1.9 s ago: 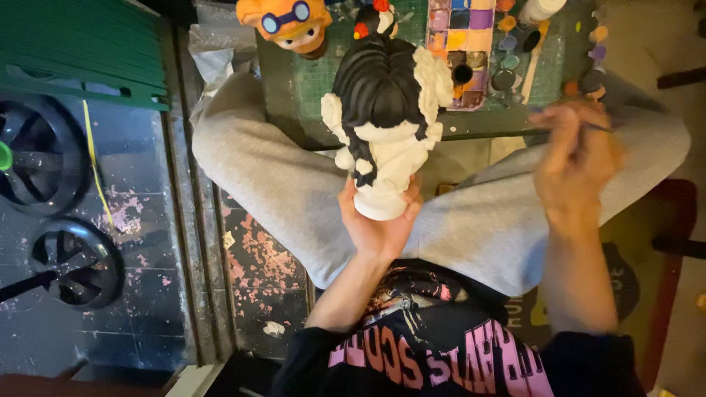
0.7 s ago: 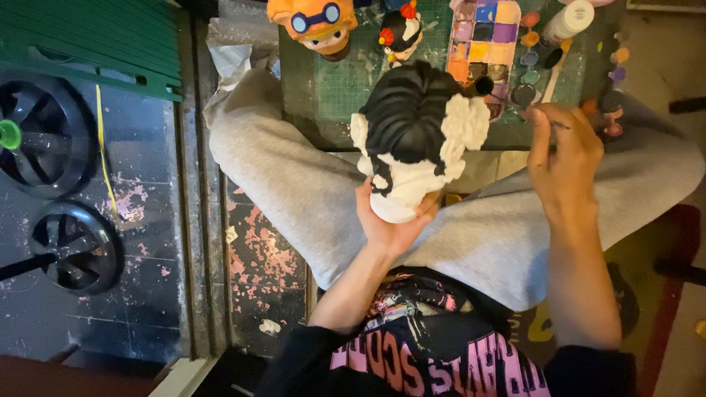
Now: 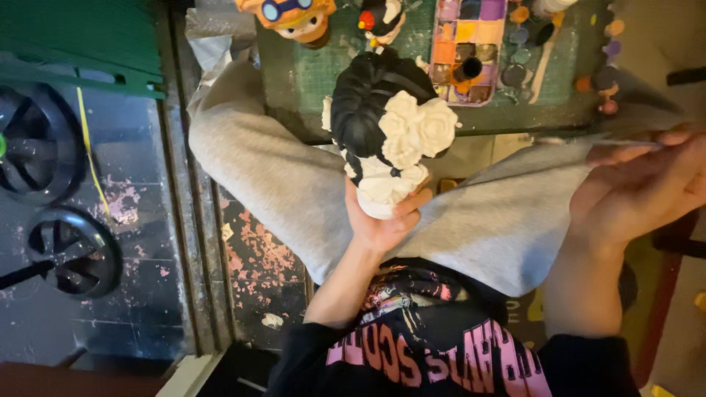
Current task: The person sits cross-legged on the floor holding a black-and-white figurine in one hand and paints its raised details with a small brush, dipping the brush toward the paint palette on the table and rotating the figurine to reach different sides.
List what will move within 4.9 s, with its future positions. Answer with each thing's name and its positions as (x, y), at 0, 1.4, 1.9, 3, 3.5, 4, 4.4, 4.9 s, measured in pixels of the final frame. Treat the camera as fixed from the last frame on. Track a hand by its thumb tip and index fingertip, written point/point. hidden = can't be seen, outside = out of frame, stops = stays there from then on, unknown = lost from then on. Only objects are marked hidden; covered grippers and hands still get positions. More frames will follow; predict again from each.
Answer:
black-and-white plaster figurine: (386, 132) (426, 153) (427, 143) stops
thin blue paintbrush: (645, 143) (551, 268) (561, 266) (545, 254) (551, 251) (557, 252) (559, 251) (553, 259)
left hand: (352, 162)/(405, 159) (377, 181)/(433, 180) (381, 178)/(439, 180) stops
right hand: (695, 153)/(649, 161) (582, 309)/(568, 272) (583, 278)/(592, 279) (550, 248)/(553, 258) (583, 273)/(566, 257) (582, 289)/(567, 256) (589, 275)/(571, 252) (588, 242)/(574, 252)

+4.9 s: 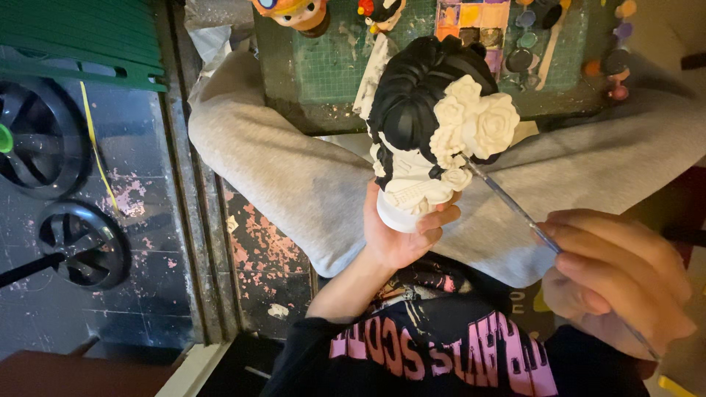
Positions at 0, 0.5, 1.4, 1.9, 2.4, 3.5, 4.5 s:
black-and-white plaster figurine: (428, 133) (427, 134) (427, 133) (431, 137) (443, 139) stops
thin blue paintbrush: (557, 250) (550, 258) (545, 262) (577, 255) (584, 256) (579, 247) (584, 242)
right hand: (594, 233)/(579, 244) (576, 254)/(567, 257) (566, 263)/(562, 257) (576, 260)/(576, 255) (596, 263)/(603, 252) (582, 258)/(594, 249) (587, 253)/(599, 245)

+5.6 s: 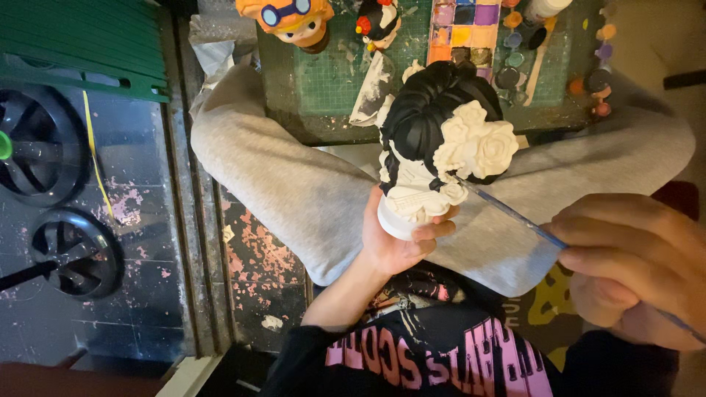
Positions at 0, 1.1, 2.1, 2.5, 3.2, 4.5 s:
thin blue paintbrush: (567, 248) (569, 247) (574, 248) (580, 240) (585, 226) (591, 219)
right hand: (587, 254)/(578, 240) (584, 260)/(573, 240) (571, 266)/(574, 247) (611, 263)/(586, 239) (632, 248)/(592, 233) (634, 226)/(603, 231)

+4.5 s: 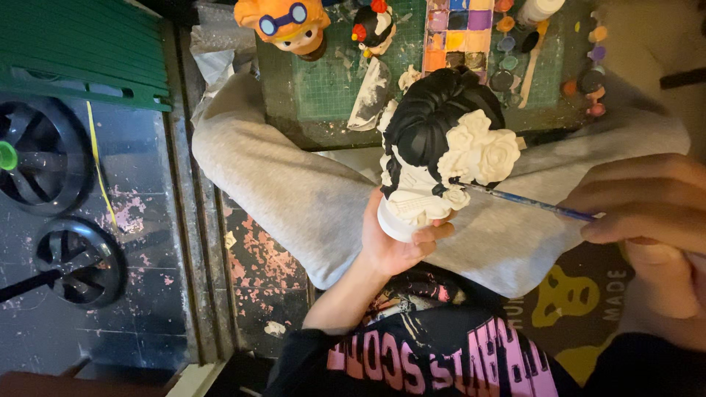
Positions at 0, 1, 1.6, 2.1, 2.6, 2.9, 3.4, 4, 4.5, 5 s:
black-and-white plaster figurine: (436, 154) (437, 155) (437, 155) (436, 153) (437, 153) (437, 152) (439, 151) (455, 174) (459, 183) (451, 176)
thin blue paintbrush: (586, 217) (587, 228) (586, 232) (585, 238) (584, 238) (582, 238) (593, 231) (548, 82) (538, 111) (599, 98)
left hand: (391, 179)/(444, 185) (391, 180)/(444, 186) (390, 180)/(443, 187) (390, 179)/(445, 185) (391, 178)/(444, 185) (389, 176)/(444, 183) (391, 177)/(443, 186) (412, 182)/(450, 211) (391, 166)/(450, 161) (370, 178)/(362, 144)
right hand: (628, 224)/(598, 229) (628, 238)/(594, 237) (607, 244)/(595, 240) (579, 278)/(578, 243) (596, 251)/(596, 237) (596, 253)/(590, 241) (646, 245)/(642, 222) (540, 138)/(518, 78) (542, 176)/(512, 104) (579, 194)/(583, 108)

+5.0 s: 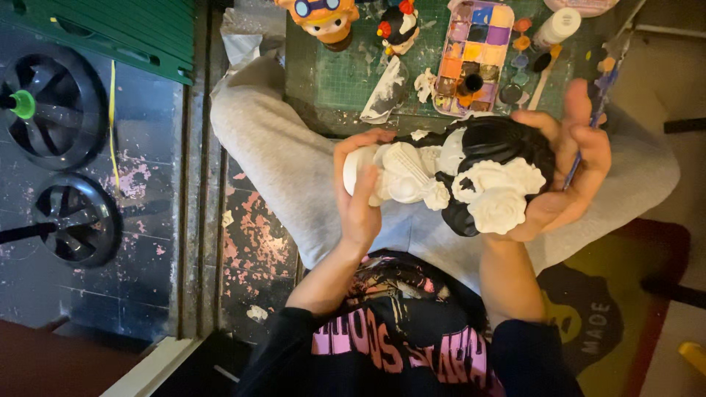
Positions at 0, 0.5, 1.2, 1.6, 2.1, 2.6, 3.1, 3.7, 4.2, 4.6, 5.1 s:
black-and-white plaster figurine: (450, 174) (454, 153) (442, 176) (441, 178) (440, 178) (435, 174) (434, 175) (431, 175) stops
thin blue paintbrush: (596, 116) (602, 144) (562, 269) (548, 261) (524, 263) (516, 266) (513, 266) (502, 266) (494, 266) (500, 267) (497, 275)
left hand: (374, 167)/(371, 135) (369, 121)/(375, 123) (385, 143)/(383, 141) (382, 146)/(380, 143) (379, 149)/(376, 147) (377, 151)/(371, 148) (375, 152)/(371, 150) (371, 153)/(368, 151) stops
right hand: (567, 202)/(581, 126) (580, 212)/(622, 143) (593, 313)/(573, 267) (571, 279)/(555, 245) (524, 268)/(521, 245) (519, 279)/(514, 251) (520, 278)/(517, 251) (503, 268)/(501, 250) (498, 266)/(499, 248) (505, 269)/(505, 247) (497, 282)/(494, 260)

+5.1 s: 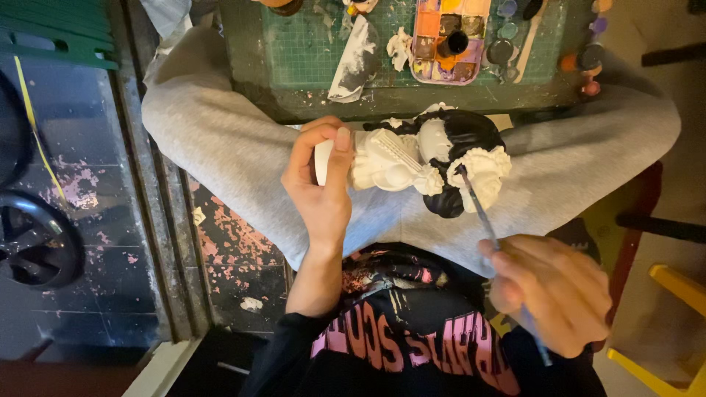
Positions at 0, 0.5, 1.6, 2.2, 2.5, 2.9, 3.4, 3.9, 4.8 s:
black-and-white plaster figurine: (416, 160) (417, 159) (412, 163) (416, 167) (417, 169) (417, 173) stops
thin blue paintbrush: (504, 265) (495, 264) (502, 272) (548, 258) (563, 247) (573, 242) (572, 249) (567, 249) (569, 243)
right hand: (504, 273)/(498, 248) (489, 273)/(489, 245) (502, 282)/(504, 257) (519, 260)/(517, 241) (541, 256)/(529, 228) (595, 248)/(584, 227) (549, 268)/(535, 224) (578, 250)/(557, 230) (571, 242)/(554, 222)

